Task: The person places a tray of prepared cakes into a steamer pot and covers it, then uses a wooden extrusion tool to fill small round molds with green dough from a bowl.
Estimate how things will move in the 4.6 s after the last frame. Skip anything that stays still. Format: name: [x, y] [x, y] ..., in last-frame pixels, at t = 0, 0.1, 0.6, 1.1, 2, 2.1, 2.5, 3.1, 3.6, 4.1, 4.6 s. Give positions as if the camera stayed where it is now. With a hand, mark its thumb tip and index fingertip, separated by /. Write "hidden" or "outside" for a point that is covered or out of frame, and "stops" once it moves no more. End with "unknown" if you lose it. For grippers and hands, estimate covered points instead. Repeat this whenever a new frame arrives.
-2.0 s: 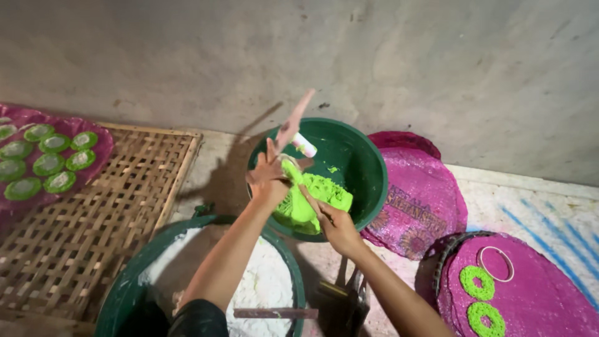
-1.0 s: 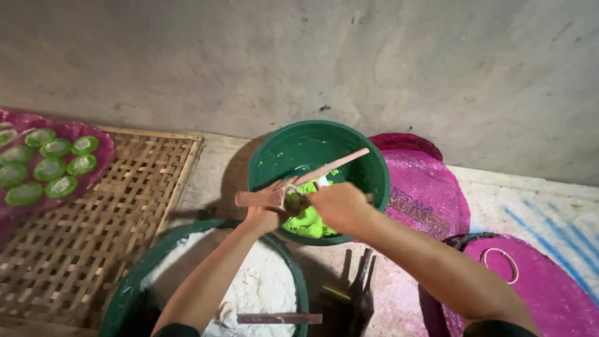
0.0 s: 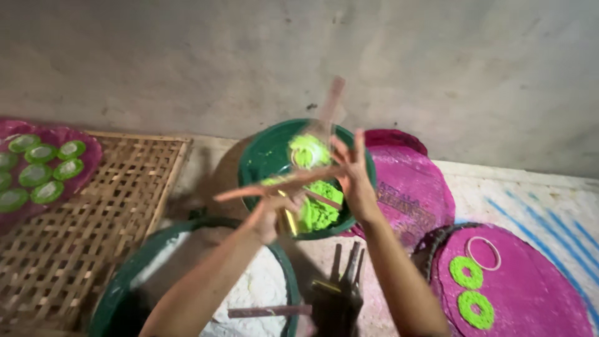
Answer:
wooden dough press with brass nozzle: [298, 178] [335, 196] [428, 300] [567, 311] outside outside outside [552, 323] [521, 276] [524, 273] [521, 284]
white ring mold: [484, 254] [484, 254] [484, 254] [484, 254] [484, 254] [484, 254] [483, 289] [519, 288] stops
round woven tray with pink liner: [501, 286] [501, 286] [501, 286] [501, 286] [518, 296] [535, 294] [556, 293] stops
left hand: [293, 205]/[301, 196] [314, 235]/[328, 221] [433, 316]/[430, 301] [559, 334]/[560, 315] [454, 312]/[434, 290] [466, 313]/[444, 285] [486, 305]/[486, 300] [494, 241]/[533, 243] [446, 221]/[458, 230] [456, 219]/[466, 229] [455, 230]/[467, 236]
right hand: [347, 172]/[348, 139] [388, 180]/[381, 143] [490, 318]/[518, 314] outside/[575, 313] outside outside outside outside [558, 294]/[555, 332] [557, 290]/[553, 316] [553, 302]/[549, 333]

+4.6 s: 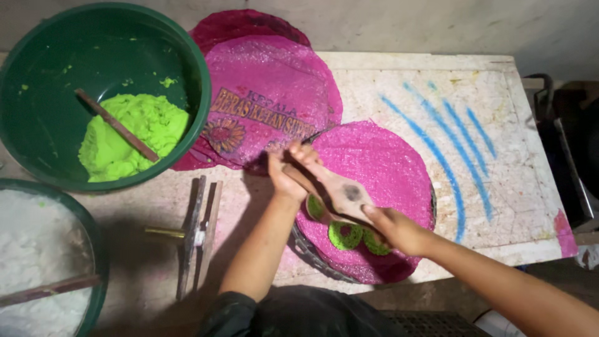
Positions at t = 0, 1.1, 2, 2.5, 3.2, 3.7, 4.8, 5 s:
wooden dough press with brass nozzle: [344, 195] [412, 191] [343, 158] [331, 157] [430, 168] [449, 196] outside outside
white ring mold: [319, 206] [330, 165] [323, 174] [323, 174] [321, 169] [324, 170] [349, 197] [349, 197]
left hand: [283, 148]/[295, 153] [337, 174]/[326, 131] [276, 117]/[288, 129] [266, 112]/[278, 124] [329, 187]/[313, 146] [330, 187]/[318, 149] outside outside
right hand: [369, 207]/[370, 233] [438, 216]/[403, 227] [363, 163]/[373, 186] [350, 164]/[353, 180] [453, 195]/[416, 204] [467, 226]/[426, 229] outside/[430, 336] outside

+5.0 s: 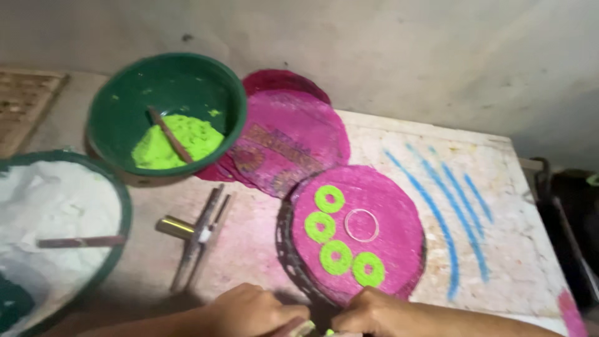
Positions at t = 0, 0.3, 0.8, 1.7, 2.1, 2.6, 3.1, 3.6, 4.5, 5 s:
wooden dough press with brass nozzle: [316, 330] [178, 268] [95, 119] [77, 110] [101, 113] [119, 120] [100, 114] [107, 112] [88, 89] [95, 94]
wooden dough stick: [170, 137] [170, 137] [187, 151] [203, 149] [210, 148] [167, 138] [150, 130] [152, 121] [172, 145] [194, 108]
left hand: [291, 330]/[294, 325] [158, 275]/[173, 268] [112, 145]/[117, 140] [94, 118]/[84, 113] [116, 124]/[111, 116] [130, 132]/[127, 118] [120, 127]/[114, 108] [127, 124]/[116, 109] [111, 103]/[99, 91] [112, 114]/[98, 98]
right hand: outside [266, 302]/[279, 285] [153, 123]/[155, 100] [164, 169]/[165, 165] [183, 144]/[180, 144] [139, 133]/[136, 127] [121, 118]/[120, 112] [136, 112]/[133, 104] [153, 150]/[153, 136] [175, 118]/[171, 99]

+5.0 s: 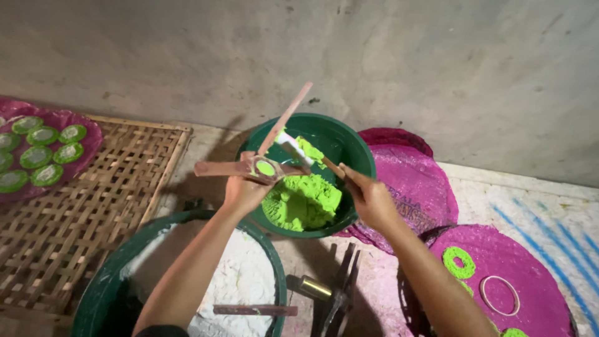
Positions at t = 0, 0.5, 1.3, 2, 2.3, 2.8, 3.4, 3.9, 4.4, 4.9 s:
wooden dough press with brass nozzle: [264, 161] [265, 159] outside outside outside [592, 333] [549, 292] [550, 282] [574, 299] outside
wooden dough stick: [332, 167] [317, 187] [325, 191] stops
white ring mold: [500, 296] [500, 296] [500, 296] [513, 302] [503, 297] [513, 298] [528, 298] [528, 298] [528, 298] [542, 300]
left hand: [277, 180]/[265, 164] [268, 184]/[269, 184] outside [514, 313]/[519, 299] [493, 309]/[500, 294] [512, 238]/[549, 252] [471, 230]/[486, 243] [485, 218]/[494, 232] [502, 246]/[511, 253] [539, 327]/[533, 270]
right hand: [344, 187]/[339, 168] [342, 194]/[337, 171] outside outside outside outside [585, 305]/outside [579, 298]/[564, 301] outside outside

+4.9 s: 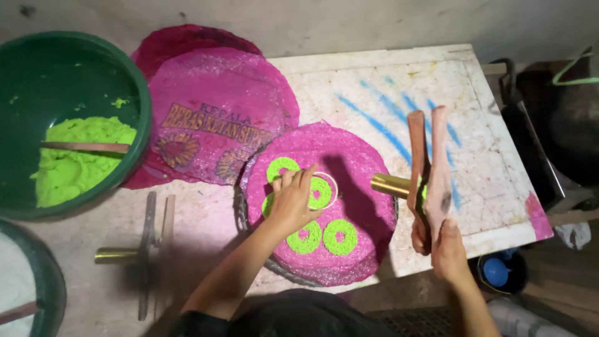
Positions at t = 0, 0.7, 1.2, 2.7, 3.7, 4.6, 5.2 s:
wooden dough press with brass nozzle: [429, 190] [432, 212] outside outside outside outside outside
wooden dough stick: [84, 147] [84, 147] [84, 147] hidden [49, 162] outside outside
white ring mold: [321, 191] [342, 198] stops
left hand: [326, 215]/[316, 163] [335, 227]/[337, 199] outside outside outside outside outside
right hand: [456, 219]/[414, 226] [452, 248]/[419, 246] outside/[306, 286] [9, 160]/[22, 157] [6, 182]/[10, 183] outside outside

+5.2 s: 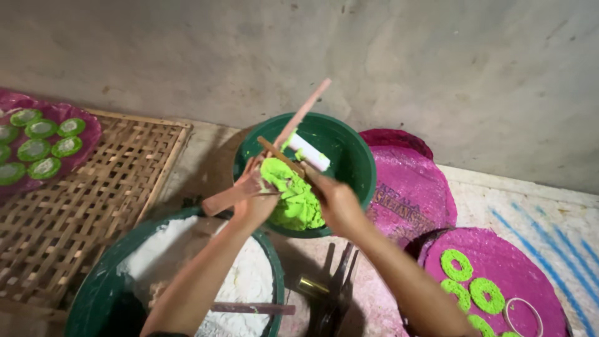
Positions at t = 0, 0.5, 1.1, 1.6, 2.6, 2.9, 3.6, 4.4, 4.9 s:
wooden dough press with brass nozzle: [267, 173] [268, 162] [295, 167] [480, 333] outside outside outside [596, 323] outside
wooden dough stick: [284, 158] [310, 186] [316, 192] stops
white ring mold: [524, 318] [524, 318] [524, 318] [524, 318] [559, 332] [581, 336] stops
left hand: [280, 183]/[273, 162] [281, 178]/[272, 155] [296, 198]/[297, 188] outside/[453, 312] outside/[554, 332] outside [525, 254]/[539, 263] [521, 247]/[533, 257] outside/[559, 294]
right hand: [315, 194]/[308, 172] [312, 196]/[309, 179] [357, 185]/[349, 158] outside outside outside outside outside outside

